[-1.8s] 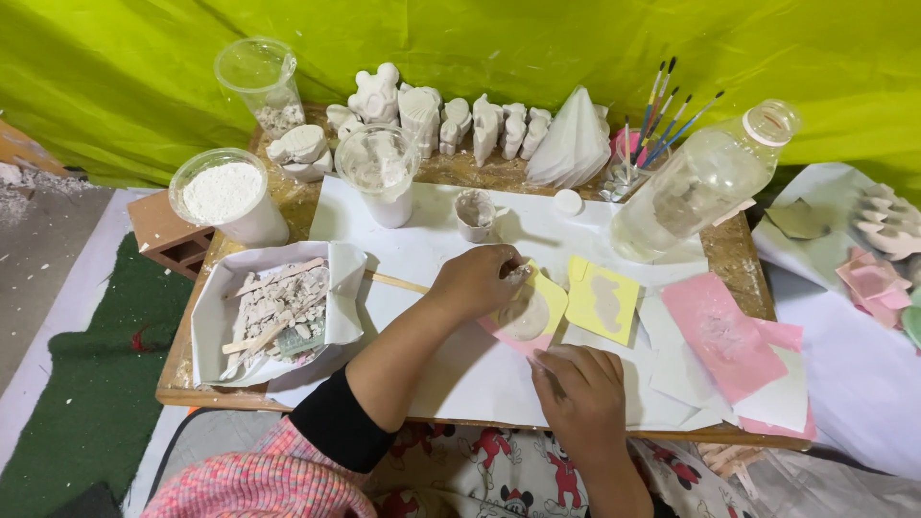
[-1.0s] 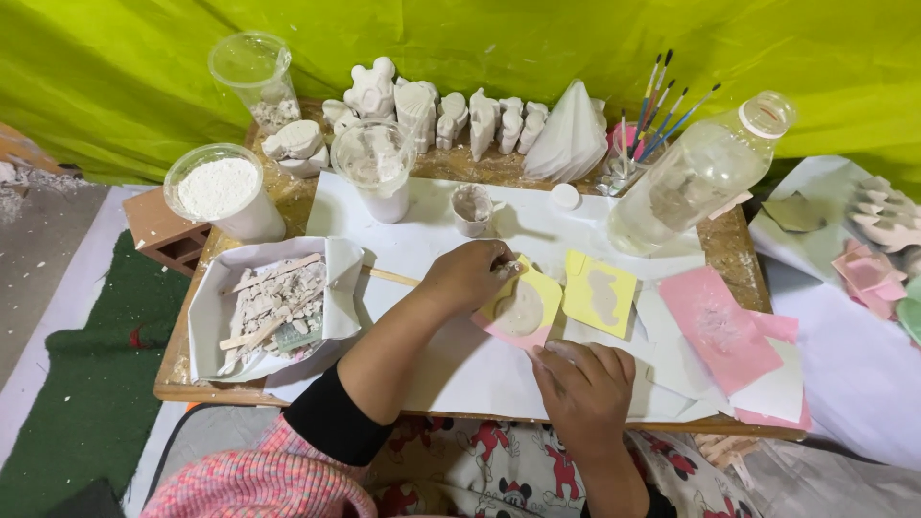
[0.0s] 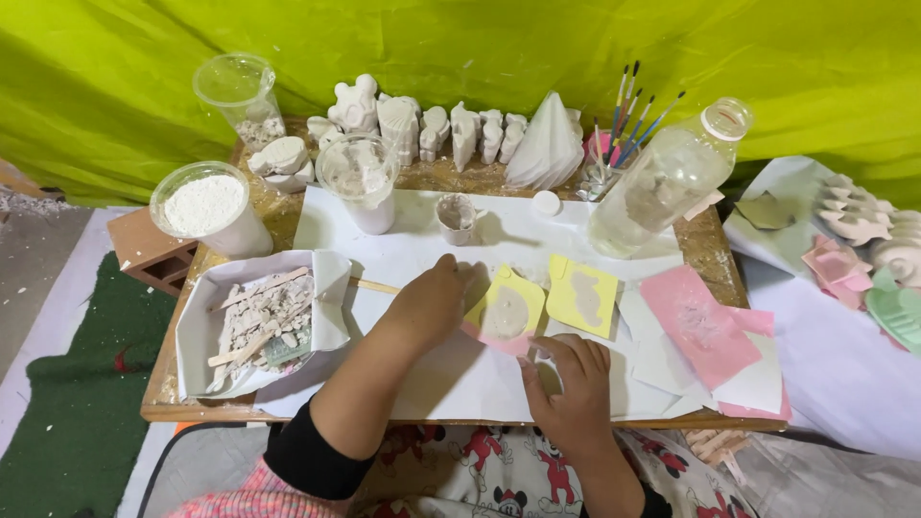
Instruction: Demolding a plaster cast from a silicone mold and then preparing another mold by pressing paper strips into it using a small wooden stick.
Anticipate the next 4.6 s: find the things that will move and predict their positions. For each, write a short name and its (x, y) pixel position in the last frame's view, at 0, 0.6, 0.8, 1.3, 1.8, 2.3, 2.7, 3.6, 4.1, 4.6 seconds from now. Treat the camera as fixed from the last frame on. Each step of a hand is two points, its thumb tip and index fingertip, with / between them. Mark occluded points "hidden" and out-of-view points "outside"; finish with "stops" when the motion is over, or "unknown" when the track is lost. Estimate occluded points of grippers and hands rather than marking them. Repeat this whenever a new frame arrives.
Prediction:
pink paper sheet: (698, 324) (704, 318) (699, 322) (794, 313) (626, 316) (584, 355) (509, 403) (427, 277) (434, 287) (446, 289)
small white paper square: (635, 311) (635, 311) (635, 311) (635, 311) (635, 311) (635, 311) (635, 311) (641, 303) (597, 298) (604, 295)
left hand: (465, 295)/(477, 270) (429, 335)/(444, 294) (425, 339)/(438, 307) (438, 333)/(430, 318) (445, 336)/(439, 296) (451, 350)/(447, 288) (436, 375)/(436, 368) (387, 329)/(377, 322) (391, 327)/(384, 320) (398, 329)/(391, 322)
right hand: (525, 365)/(534, 343) (694, 381)/(721, 322) (699, 381)/(708, 339) (788, 355)/(810, 345) (645, 368)/(662, 350) (591, 394)/(602, 377) (561, 429)/(578, 390) (641, 322)/(647, 303) (605, 342)/(597, 329) (572, 332)/(579, 289)

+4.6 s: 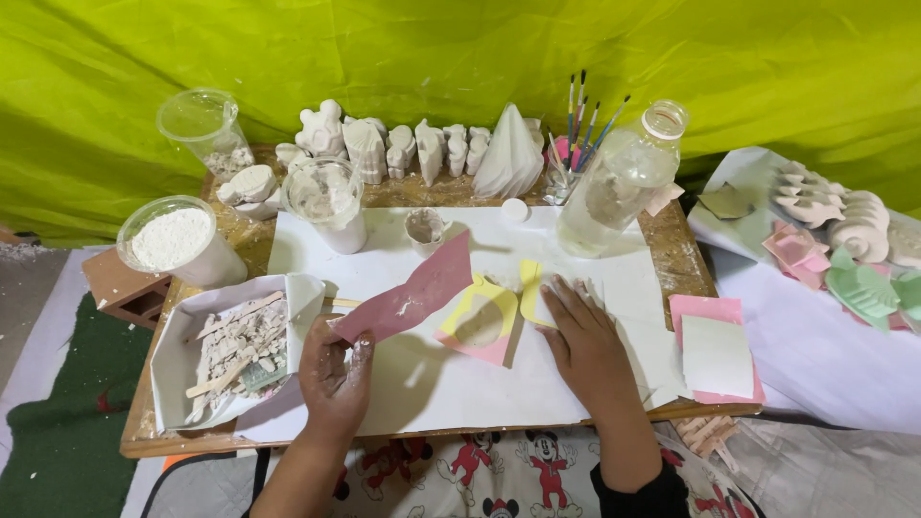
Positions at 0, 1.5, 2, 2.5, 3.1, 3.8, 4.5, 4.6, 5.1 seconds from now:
pink paper sheet: (412, 298) hidden hidden (391, 310) (465, 412) (566, 368) (528, 382) (495, 398) (565, 372)
yellow silicone mold: (538, 294) outside outside outside hidden hidden hidden hidden hidden
right hand: (543, 332)/(546, 290) outside outside outside (504, 427)/(507, 377) (583, 375)/(588, 362) (551, 410)/(553, 395) (545, 412)/(543, 393) (593, 378)/(594, 358)

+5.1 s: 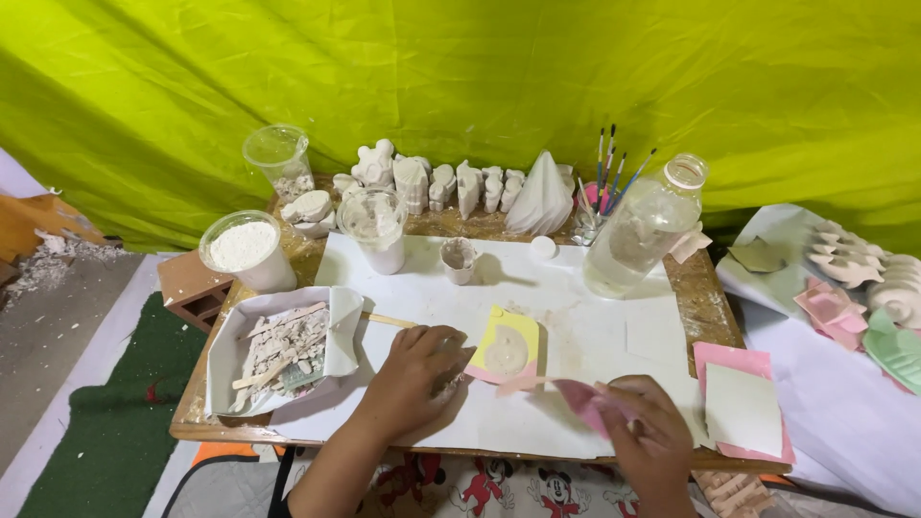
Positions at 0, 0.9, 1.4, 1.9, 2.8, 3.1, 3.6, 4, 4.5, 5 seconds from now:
pink paper sheet: (576, 399) (602, 377) (595, 384) (615, 360) (613, 348) (583, 375) (596, 338) (594, 343) (559, 393) (548, 378)
left hand: (459, 381)/(467, 358) (483, 310)/(487, 312) (488, 305)/(492, 308) (485, 307)/(496, 311) (477, 313)/(491, 311) (483, 307)/(495, 306) stops
right hand: (604, 407)/(605, 387) (614, 385)/(618, 378) (615, 401)/(621, 387) (637, 385)/(644, 377) (630, 387)/(645, 373) (619, 381)/(621, 376) (619, 366)/(620, 369) (615, 375)/(615, 367) (593, 407)/(596, 403) (589, 397)/(598, 386)

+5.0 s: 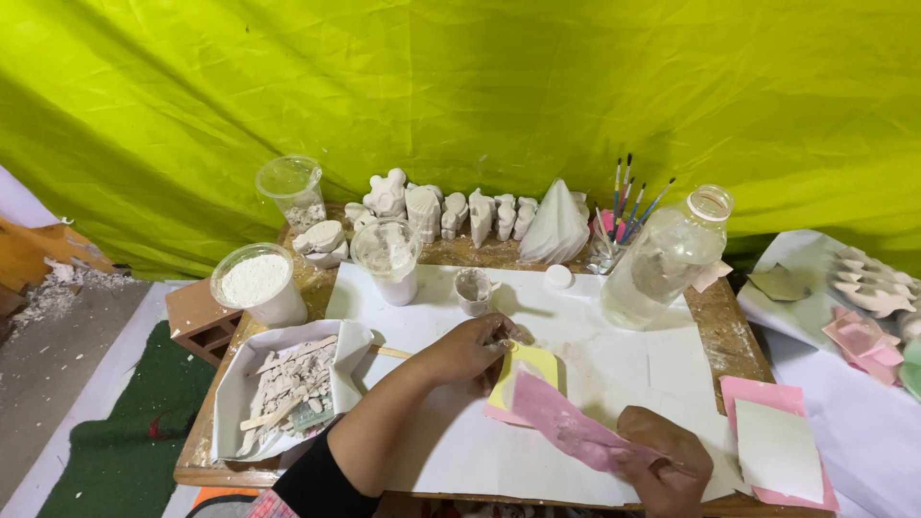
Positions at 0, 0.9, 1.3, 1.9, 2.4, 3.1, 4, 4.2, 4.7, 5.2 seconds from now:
pink paper sheet: (573, 424) (580, 447) (582, 449) (650, 396) (627, 380) (588, 440) (576, 467) (587, 417) (579, 457) (555, 435)
right hand: (617, 447)/(627, 436) (623, 444)/(627, 433) (624, 451)/(631, 444) (667, 413)/(666, 407) (638, 420)/(639, 414) (633, 436)/(641, 426) (623, 450)/(630, 439) (626, 471)/(620, 456) (611, 481)/(619, 472) (593, 464)/(602, 453)

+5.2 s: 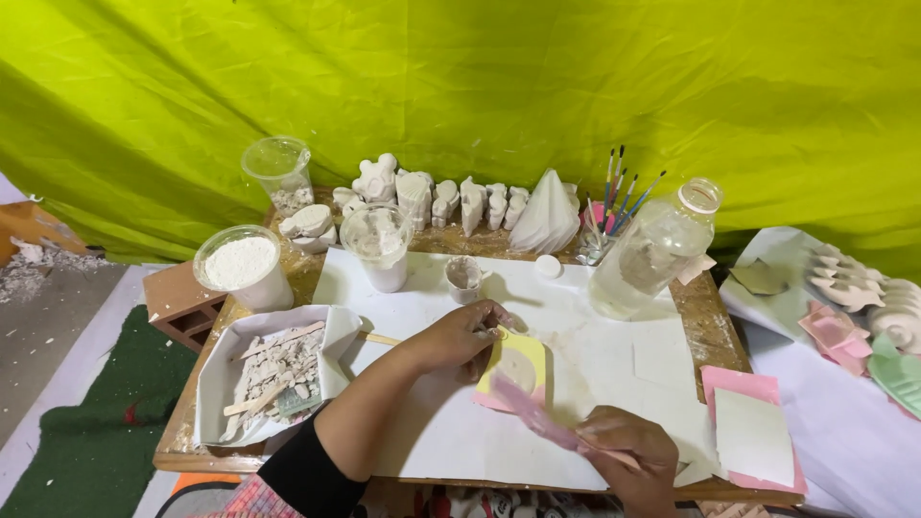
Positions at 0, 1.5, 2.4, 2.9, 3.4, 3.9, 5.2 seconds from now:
pink paper sheet: (547, 420) (464, 478) (532, 460) (530, 456) (512, 462) (512, 455) (622, 390)
right hand: (583, 448)/(593, 437) (558, 500)/(553, 496) (575, 487)/(595, 508) (583, 496)/(603, 500) (578, 509)/(600, 515) (569, 509)/(587, 507) (620, 438)/(646, 449)

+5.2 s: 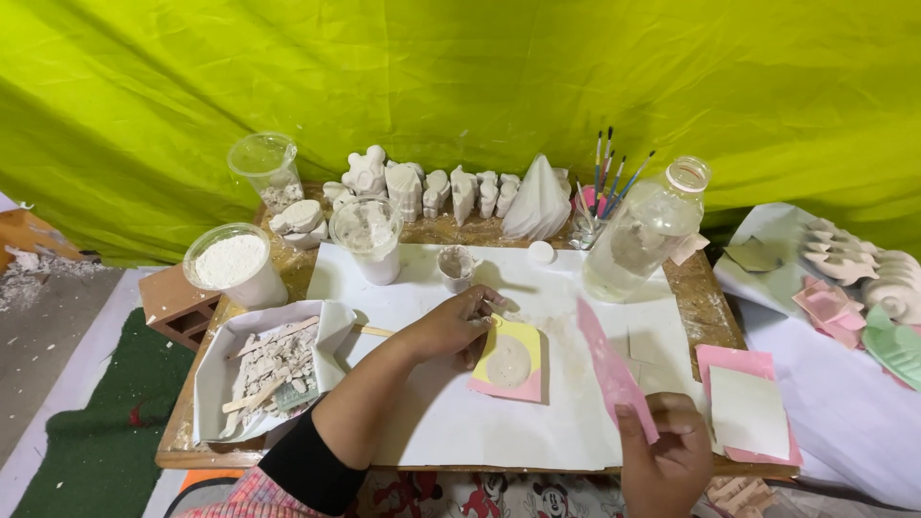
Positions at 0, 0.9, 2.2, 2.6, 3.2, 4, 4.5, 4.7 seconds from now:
pink paper sheet: (614, 371) (587, 391) (525, 450) (559, 420) (508, 466) (588, 416) (588, 402) (498, 457)
right hand: (614, 419)/(639, 429) (608, 419)/(630, 426) (560, 473)/(586, 477) (569, 467)/(601, 470) (544, 499)/(572, 492) (591, 453)/(618, 469) (591, 455)/(610, 465) (550, 489)/(564, 488)

